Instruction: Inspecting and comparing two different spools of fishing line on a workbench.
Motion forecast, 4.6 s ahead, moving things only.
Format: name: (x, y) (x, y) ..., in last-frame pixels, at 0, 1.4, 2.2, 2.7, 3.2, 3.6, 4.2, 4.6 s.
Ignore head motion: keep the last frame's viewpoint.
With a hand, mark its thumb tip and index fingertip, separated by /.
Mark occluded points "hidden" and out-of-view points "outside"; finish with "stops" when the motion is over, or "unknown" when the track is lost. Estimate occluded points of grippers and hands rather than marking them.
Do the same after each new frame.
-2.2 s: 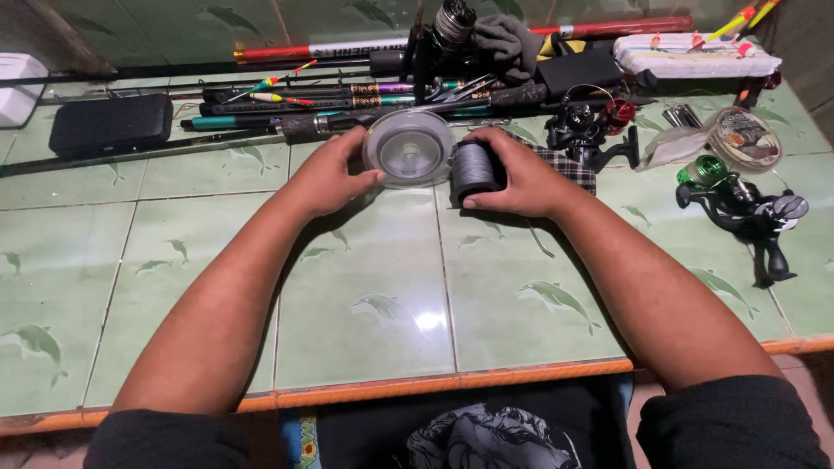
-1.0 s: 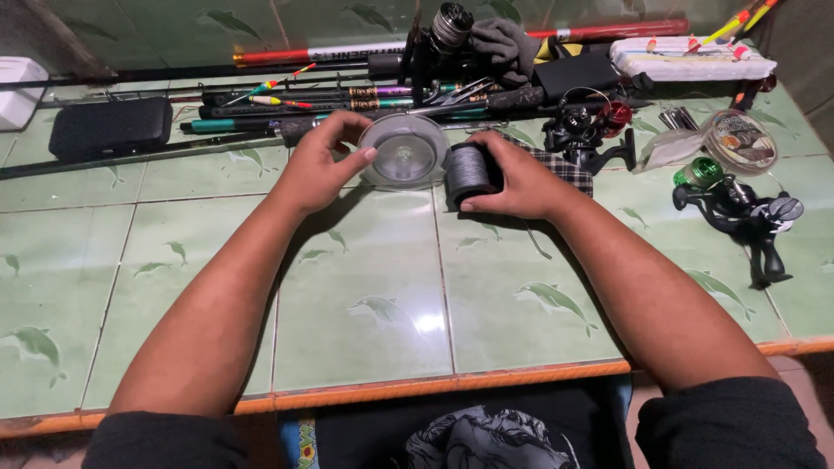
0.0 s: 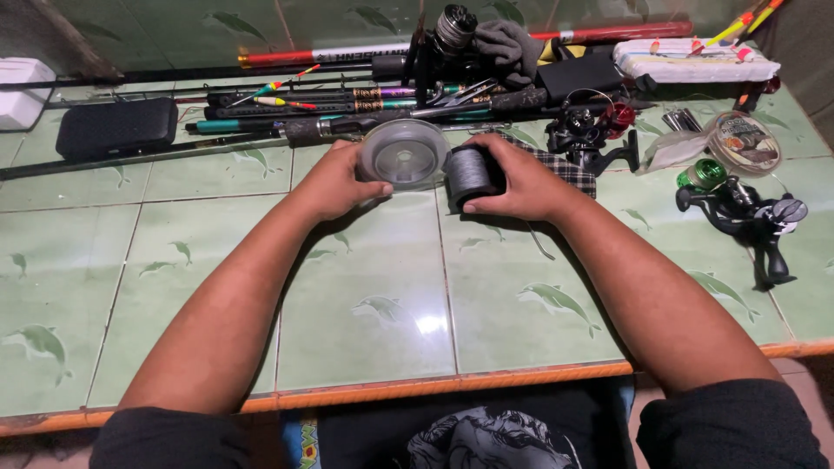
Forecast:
left hand: (390, 193)/(383, 162) (377, 163)/(370, 142) (381, 182)/(376, 160) (382, 169)/(381, 146) (381, 159)/(378, 138) (392, 184)/(384, 144) (389, 177)/(379, 142) (393, 189)/(386, 154)

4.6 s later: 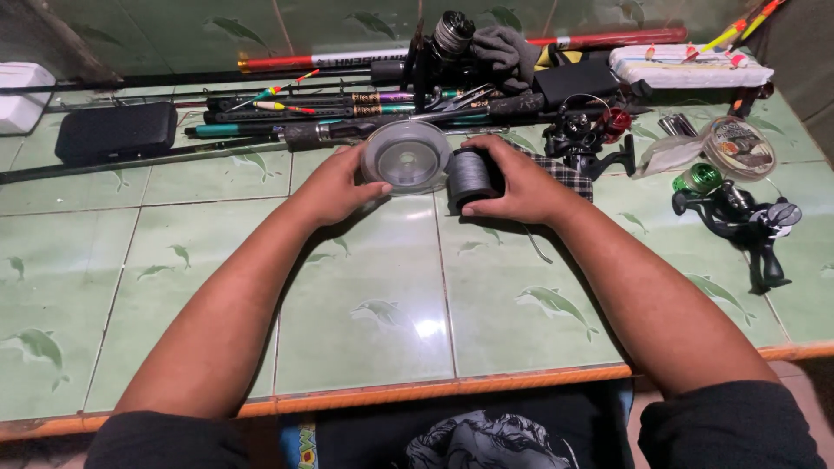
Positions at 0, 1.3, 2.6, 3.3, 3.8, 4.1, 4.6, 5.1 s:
left hand: (391, 191)/(385, 157) (400, 189)/(388, 152) (381, 160)/(379, 134) (373, 158)/(371, 137) (383, 157)/(380, 136) (376, 167)/(370, 151) (384, 163)/(384, 140) (376, 158)/(372, 139)

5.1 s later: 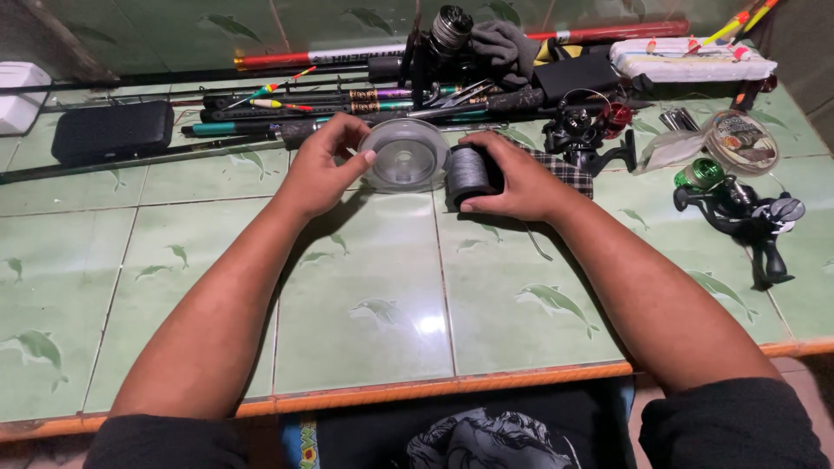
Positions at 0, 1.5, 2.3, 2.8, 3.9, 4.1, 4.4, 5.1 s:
left hand: (374, 156)/(369, 136) (390, 188)/(386, 158) (379, 162)/(379, 138) (383, 188)/(382, 164) (384, 174)/(379, 167) (387, 176)/(382, 161) (391, 159)/(386, 125) (374, 164)/(372, 142)
right hand: (467, 210)/(462, 140) (466, 210)/(462, 137) (466, 193)/(471, 124) (463, 207)/(462, 128) (466, 199)/(466, 134) stops

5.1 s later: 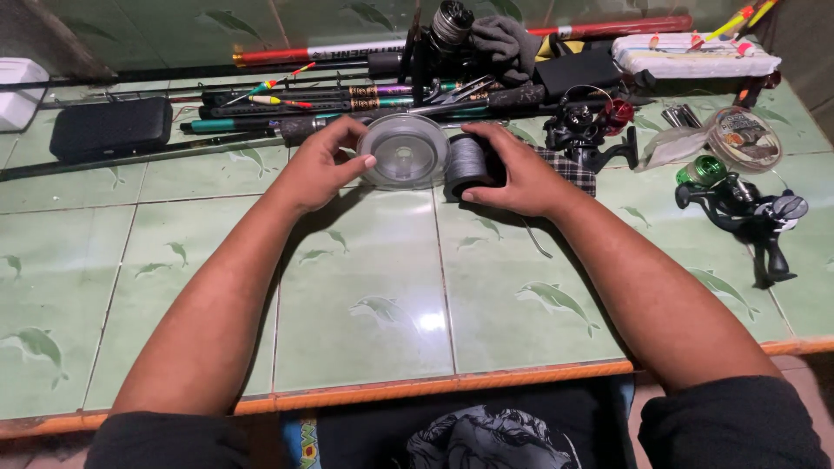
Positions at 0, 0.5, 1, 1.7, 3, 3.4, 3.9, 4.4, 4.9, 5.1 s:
clear plastic line spool: (403, 151) (405, 166) (403, 159) (403, 156) (413, 158) (414, 158) (404, 156) (389, 176) (402, 145) (411, 138)
black spool of grey line: (469, 167) (468, 169) (469, 166) (471, 165) (477, 164) (477, 165) (477, 160) (494, 139) (480, 154) (476, 161)
left hand: (374, 160)/(373, 138) (378, 171)/(376, 156) (379, 170)/(370, 162) (376, 149)/(377, 130) (391, 174)/(384, 141) (382, 182)/(385, 157) (377, 148)/(383, 123) (386, 165)/(401, 146) (368, 137)/(372, 112) (368, 147)/(365, 124)
right hand: (468, 198)/(463, 127) (468, 199)/(465, 134) (467, 195)/(464, 129) (466, 196)/(464, 126) (467, 194)/(466, 127) (467, 196)/(467, 128) (467, 191)/(469, 125) (478, 157)/(493, 103) (468, 184)/(476, 117) (466, 192)/(471, 126)

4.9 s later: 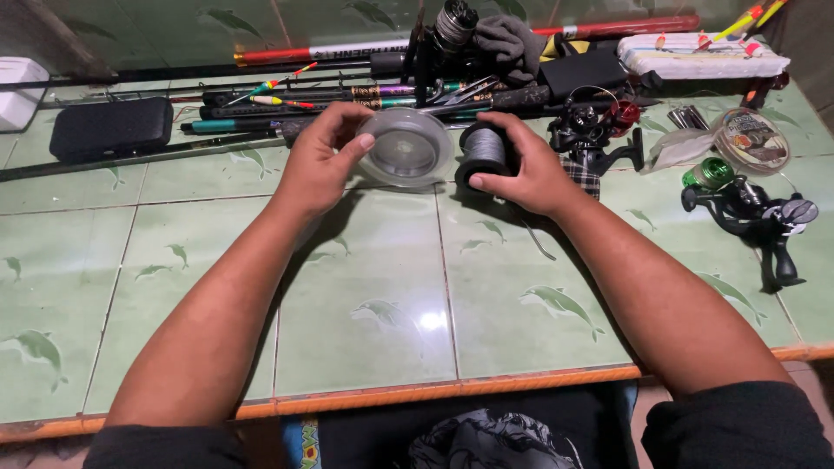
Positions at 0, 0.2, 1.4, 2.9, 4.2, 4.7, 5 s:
clear plastic line spool: (405, 146) (414, 139) (415, 161) stops
left hand: (371, 138)/(375, 113) (371, 148)/(367, 125) (398, 173)/(388, 127) (379, 175)/(379, 152) (390, 180)/(386, 161) (375, 160)/(377, 138) (389, 177)/(385, 144)

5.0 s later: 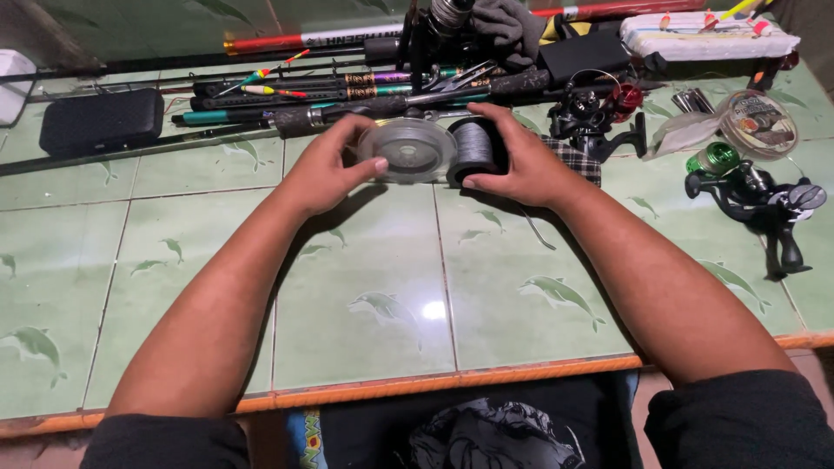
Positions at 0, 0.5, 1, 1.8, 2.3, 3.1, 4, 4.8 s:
left hand: (384, 167)/(379, 133) (387, 166)/(380, 133) (384, 180)/(383, 146) (376, 158)/(376, 140) (381, 154)/(379, 128) (393, 182)/(384, 139) (380, 147)/(380, 122) (378, 168)/(371, 147)

